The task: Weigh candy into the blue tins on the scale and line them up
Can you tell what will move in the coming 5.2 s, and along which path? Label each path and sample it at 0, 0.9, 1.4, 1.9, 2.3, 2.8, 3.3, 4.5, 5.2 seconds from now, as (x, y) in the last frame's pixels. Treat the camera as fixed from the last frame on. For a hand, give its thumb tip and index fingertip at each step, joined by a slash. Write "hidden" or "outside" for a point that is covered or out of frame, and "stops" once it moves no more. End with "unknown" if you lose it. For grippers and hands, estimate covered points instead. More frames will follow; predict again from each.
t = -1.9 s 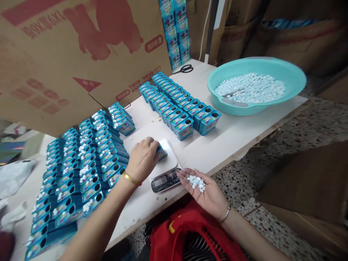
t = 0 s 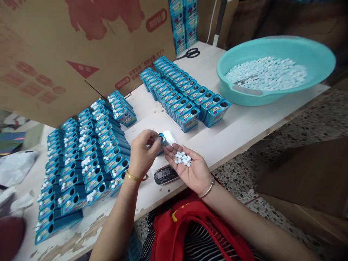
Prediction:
blue candy tin: (127, 118) (127, 118) (127, 118) (127, 118) (127, 118) (127, 118) (127, 118) (127, 118) (155, 135)
handful of white candies: (183, 159) (207, 188) (197, 180) (195, 176) (209, 190) (207, 193) (197, 178) (212, 171) (208, 172)
left hand: (160, 140)/(159, 140) (201, 186)/(205, 187) (156, 141)/(157, 141) (169, 155)/(169, 143) (204, 187)/(204, 184) (203, 189)/(204, 188) (158, 140)/(158, 138) (172, 114)/(166, 103) (152, 133)/(149, 133)
right hand: (181, 148)/(176, 145) (198, 175)/(195, 170) (194, 170)/(188, 167) (193, 164)/(184, 161) (199, 175)/(190, 169) (197, 175)/(191, 172) (195, 165)/(187, 162) (208, 161)/(203, 156) (205, 161)/(198, 157)

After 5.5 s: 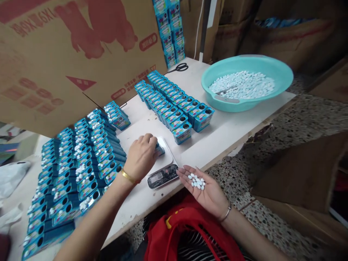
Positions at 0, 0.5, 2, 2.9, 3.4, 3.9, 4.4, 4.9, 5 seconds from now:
handful of white candies: (197, 181) (201, 192) (193, 185) (193, 180) (192, 181) (187, 186) (177, 180) stops
left hand: (161, 154)/(158, 150) (195, 192)/(198, 188) (188, 182)/(191, 180) (150, 146)/(149, 139) unknown
right hand: (194, 170)/(186, 167) (193, 179)/(185, 175) (185, 171)/(181, 169) (189, 169)/(187, 168) (190, 175)/(188, 173) (185, 178)/(181, 175) (174, 172)/(170, 171) stops

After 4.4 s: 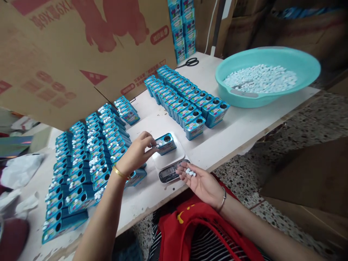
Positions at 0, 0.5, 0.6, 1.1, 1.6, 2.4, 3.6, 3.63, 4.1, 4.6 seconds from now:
blue candy tin: (131, 116) (131, 116) (131, 116) (131, 116) (131, 116) (131, 116) (129, 115) (129, 115) (165, 137) (164, 143)
handful of white candies: (190, 173) (189, 172) (189, 173) (211, 175) (220, 193) (209, 176) (209, 163) (208, 163) (209, 164) (212, 178)
left hand: (159, 149)/(157, 147) (155, 146)/(153, 148) (157, 148)/(155, 149) (139, 165)/(139, 162) (146, 192)/(145, 190) (171, 151)/(167, 136) (130, 114)/(128, 111) (130, 114)/(129, 112) (163, 136)/(159, 138) (205, 177)/(205, 173)
right hand: (188, 165)/(184, 164) (186, 166)/(182, 165) (186, 166)/(182, 165) (208, 169)/(205, 166) (215, 184)/(213, 182) (205, 168)/(203, 167) (207, 157)/(203, 157) (207, 156)/(203, 156) (205, 157)/(201, 158) (208, 167)/(204, 165)

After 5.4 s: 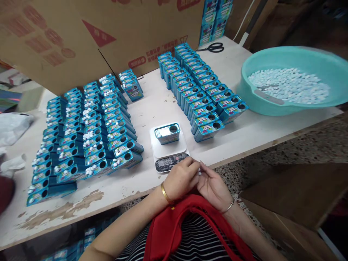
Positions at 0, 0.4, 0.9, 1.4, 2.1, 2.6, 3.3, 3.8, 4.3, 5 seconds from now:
blue candy tin: (167, 133) (167, 133) (167, 133) (167, 133) (167, 133) (167, 133) (151, 86) (146, 68) (149, 71) (149, 71)
blue candy tin: (134, 91) (134, 91) (134, 91) (134, 91) (134, 91) (134, 91) (134, 91) (134, 91) (132, 89) (165, 131)
handful of white candies: (200, 172) (197, 168) (200, 164) (200, 166) (199, 167) (210, 165) hidden hidden hidden (228, 158)
left hand: (197, 173)/(200, 171) (191, 161)/(195, 159) (173, 129)/(173, 129) (174, 127)/(173, 127) (189, 142)/(189, 139) (164, 148)/(161, 130) (151, 86)/(149, 79) (146, 67)/(146, 59) (132, 87)/(131, 88) (167, 130)/(164, 122)
right hand: (197, 163)/(195, 159) (197, 161)/(194, 157) (200, 158)/(196, 155) (201, 159)/(196, 157) (201, 158)/(196, 157) (208, 156)/(206, 155) (216, 147)/(211, 146) unknown

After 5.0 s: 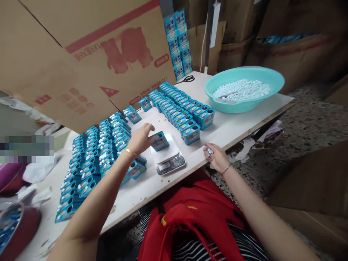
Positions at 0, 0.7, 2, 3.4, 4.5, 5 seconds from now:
blue candy tin: (159, 141) (159, 142) (159, 142) (159, 142) (156, 135) (144, 106)
left hand: (157, 137)/(155, 133) (143, 161)/(142, 158) (156, 170)/(158, 169) (151, 141)/(152, 140) (153, 137)/(154, 130) (145, 106)/(143, 104)
right hand: (206, 143)/(206, 146) (207, 144)/(209, 147) (155, 128)/(155, 128) (174, 149)/(177, 154) (193, 145)/(191, 145) (199, 150)/(196, 139)

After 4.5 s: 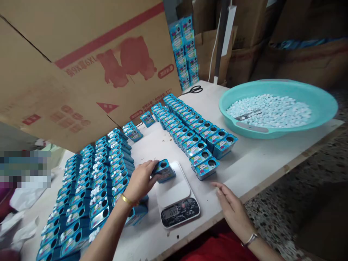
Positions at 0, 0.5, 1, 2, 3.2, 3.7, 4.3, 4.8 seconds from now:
blue candy tin: (164, 171) (148, 123) stops
blue candy tin: (135, 135) (135, 135) (135, 134) (166, 176) stops
left hand: (160, 173)/(161, 163) (148, 122)/(146, 120) (135, 134)/(135, 133) (163, 206)/(161, 203) unknown
right hand: (215, 191)/(210, 186) (221, 190)/(217, 176) (222, 189)/(218, 177) (228, 220)/(230, 214) (241, 111)/(249, 106) unknown

